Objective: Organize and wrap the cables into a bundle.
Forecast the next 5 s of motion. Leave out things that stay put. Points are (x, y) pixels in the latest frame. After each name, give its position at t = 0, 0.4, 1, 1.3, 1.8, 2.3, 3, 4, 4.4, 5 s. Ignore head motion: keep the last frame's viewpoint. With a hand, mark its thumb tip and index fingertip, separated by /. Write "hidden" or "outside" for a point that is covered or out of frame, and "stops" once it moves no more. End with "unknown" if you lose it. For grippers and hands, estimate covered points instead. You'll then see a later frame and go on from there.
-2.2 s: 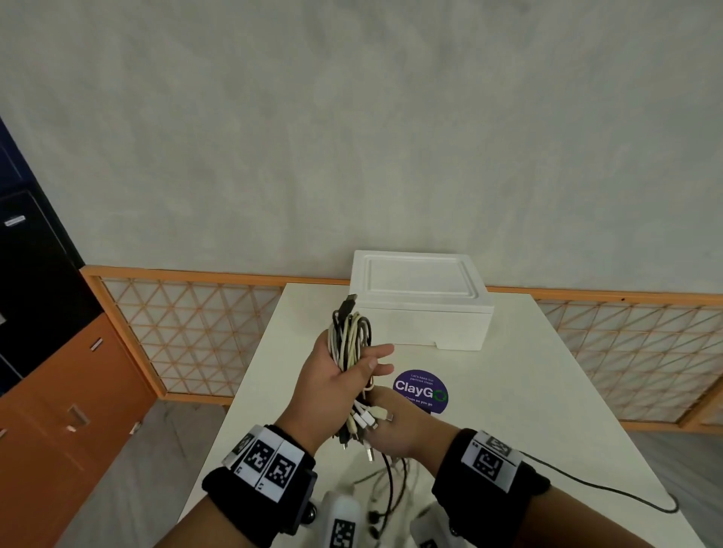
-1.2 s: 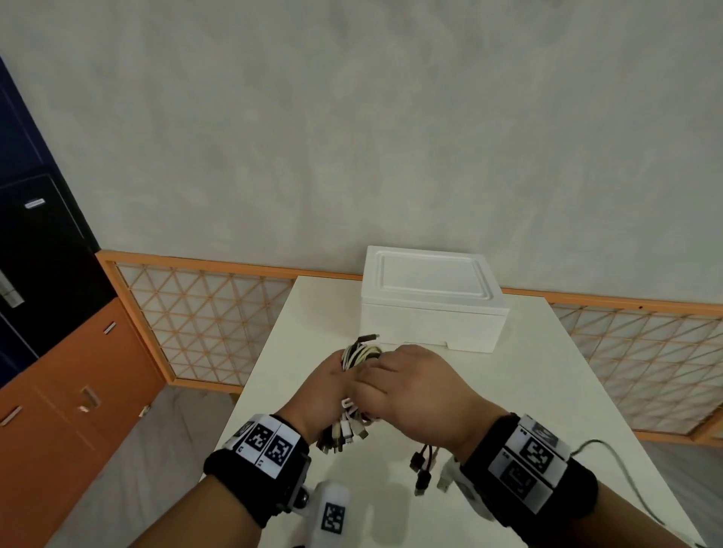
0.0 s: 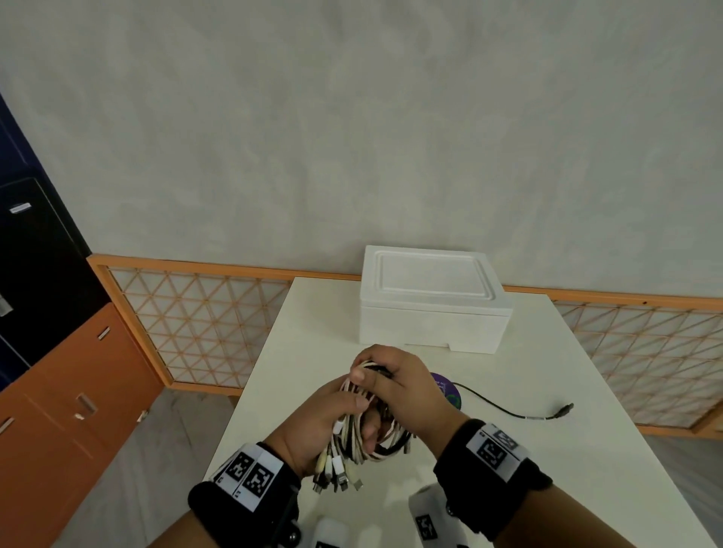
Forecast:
bundle of black and white cables: (364, 427) (370, 426) (368, 390) (356, 387) (352, 369) (331, 349) (358, 366) (370, 423) (370, 408) (331, 366)
left hand: (372, 404)/(387, 401) (370, 405)/(362, 407) (362, 386)/(345, 412) (347, 390)/(343, 390) (343, 367)/(333, 391) (329, 336)/(330, 352) (363, 408)/(369, 406) (368, 425)/(377, 413) (354, 413)/(368, 405) (325, 353)/(321, 372)
right hand: (350, 368)/(352, 375) (353, 341)/(379, 376) (387, 323)/(363, 344) (384, 351)/(379, 376) (387, 374)/(381, 380) (387, 407)/(378, 374) (369, 442)/(353, 433) (376, 380)/(381, 364) (392, 363)/(398, 370) (383, 431)/(375, 418)

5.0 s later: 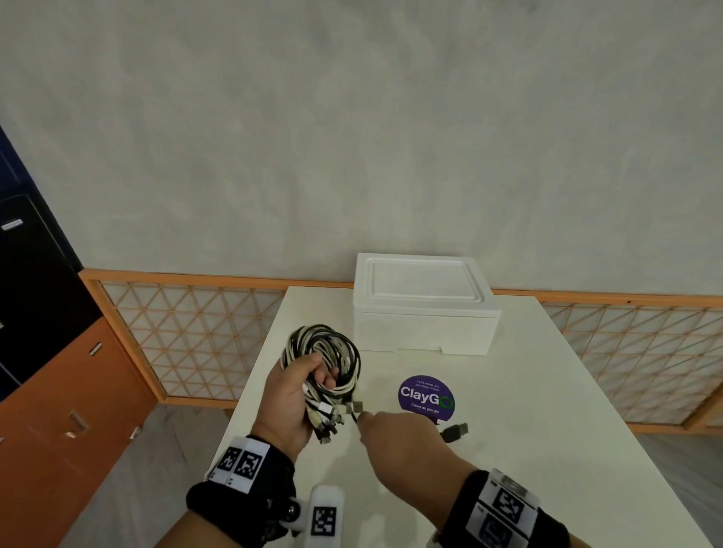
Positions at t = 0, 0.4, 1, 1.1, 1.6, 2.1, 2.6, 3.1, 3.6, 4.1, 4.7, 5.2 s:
bundle of black and white cables: (325, 368) (323, 373) (328, 371) (332, 360) (351, 453) (376, 448) (359, 428) (360, 413) (364, 400) (386, 402) (390, 382) (390, 379)
left hand: (319, 356)/(316, 374) (317, 360)/(314, 379) (334, 366)/(327, 386) (340, 368)/(342, 375) (343, 383)/(365, 395) (388, 471)/(380, 425) (348, 430)/(344, 431) (362, 418)/(368, 420) (366, 391)/(358, 405) (386, 389)/(389, 378) (382, 379)/(386, 367) (374, 383)/(385, 362)
right hand: (377, 431)/(369, 418) (394, 453)/(380, 447) (352, 408)/(345, 420) (337, 412)/(337, 422) (331, 459)/(325, 395) (346, 446)/(359, 405) (346, 359)/(343, 385) (342, 345)/(374, 375) (361, 344)/(367, 376) (381, 344)/(403, 376) (387, 382)/(387, 381) (395, 384)/(399, 378)

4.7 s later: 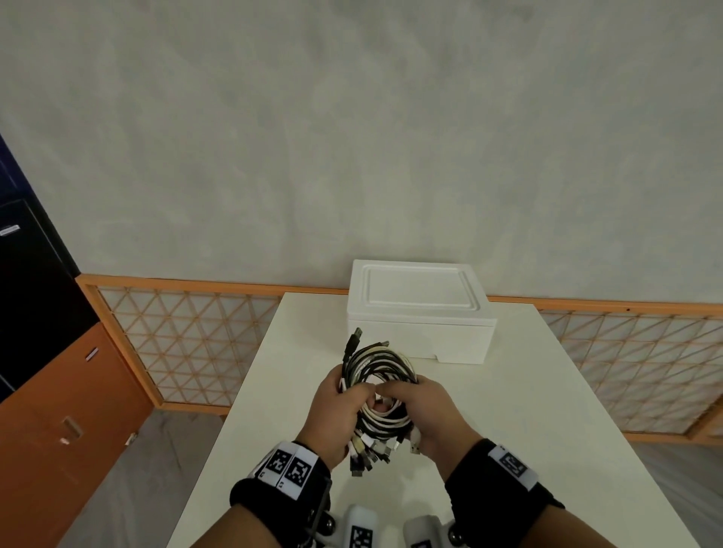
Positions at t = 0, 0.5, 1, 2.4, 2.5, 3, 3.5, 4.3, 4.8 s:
bundle of black and white cables: (380, 393) (379, 391) (382, 424) (373, 389) (372, 388) (378, 388) (365, 412) (379, 413) (381, 403)
left hand: (371, 390)/(375, 378) (363, 395)/(375, 373) (384, 406)/(395, 385) (359, 388)/(358, 379) (357, 390)/(360, 380) (369, 402)/(386, 401) (359, 396)/(363, 389) (363, 406)/(363, 401) (375, 403)/(379, 388)
right hand: (375, 394)/(377, 393) (384, 396)/(389, 389) (387, 400)/(378, 382) (372, 396)/(373, 382) (370, 394)/(371, 375) (380, 381)/(385, 373) (371, 399)/(347, 341) (379, 402)/(382, 378) (377, 395)/(380, 375)

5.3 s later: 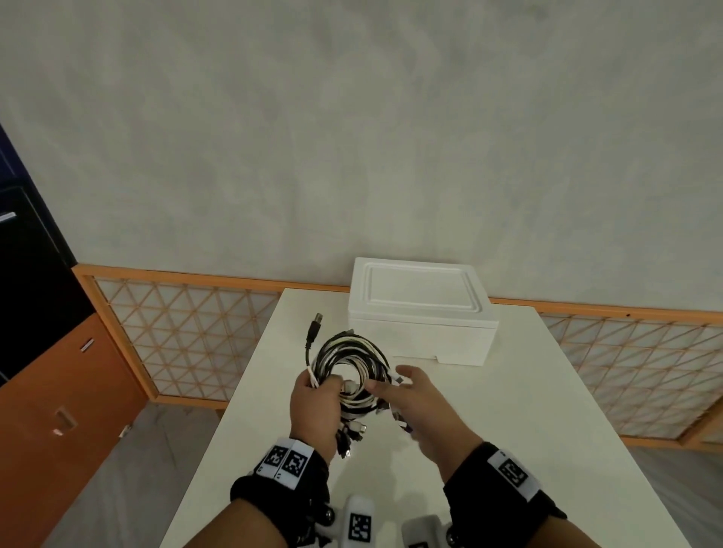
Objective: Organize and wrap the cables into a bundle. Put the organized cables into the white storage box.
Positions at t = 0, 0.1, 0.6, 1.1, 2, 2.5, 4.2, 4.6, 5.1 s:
bundle of black and white cables: (351, 376) (361, 381) (367, 386) (352, 382) (354, 397) (357, 403) (367, 403) (417, 379) (415, 347)
left hand: (341, 380)/(341, 373) (351, 382)/(353, 371) (367, 396)/(376, 391) (344, 382)/(343, 379) (351, 396)/(361, 392) (345, 406)/(356, 395) (352, 424)/(350, 405) (401, 387)/(415, 373) (405, 351)/(394, 335)
right hand: (363, 381)/(390, 367) (355, 378)/(369, 375) (376, 403)/(373, 388) (374, 381)/(431, 324) (351, 391)/(354, 379) (358, 409)/(371, 371) (418, 428)/(408, 428) (404, 386)/(384, 346) (408, 349)/(414, 342)

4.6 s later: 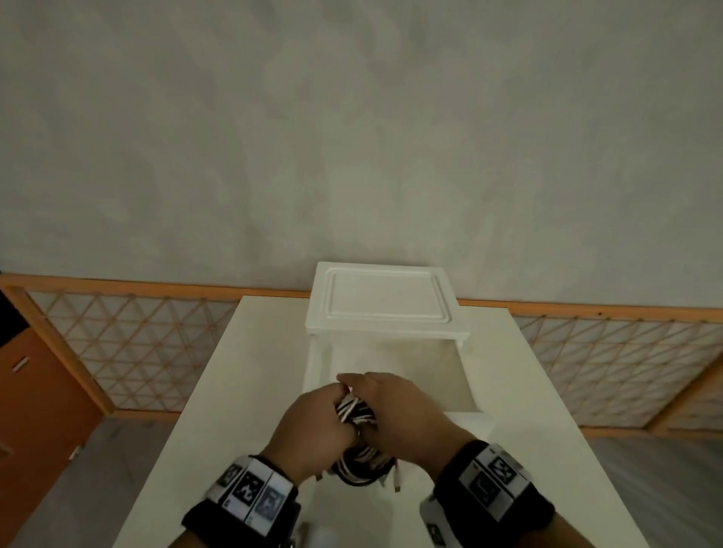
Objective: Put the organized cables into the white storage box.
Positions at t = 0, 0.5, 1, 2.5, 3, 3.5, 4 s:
bundle of black and white cables: (359, 438) (357, 398) (354, 356) (366, 377) stops
white storage box drawer: (412, 384) (412, 384) (412, 384) (412, 384) (380, 420) (381, 369) (382, 307)
left hand: (352, 428)/(368, 411) (358, 383)/(346, 364) (341, 441)/(333, 406) (324, 457)/(305, 438) (318, 439)/(322, 440) (320, 411)/(328, 403) (329, 374)/(332, 365)
right hand: (356, 426)/(335, 377) (363, 380)/(369, 371) (365, 347)/(367, 340) (451, 440)/(451, 454) (497, 408)/(463, 434) (481, 379)/(447, 398) (466, 338)/(442, 355)

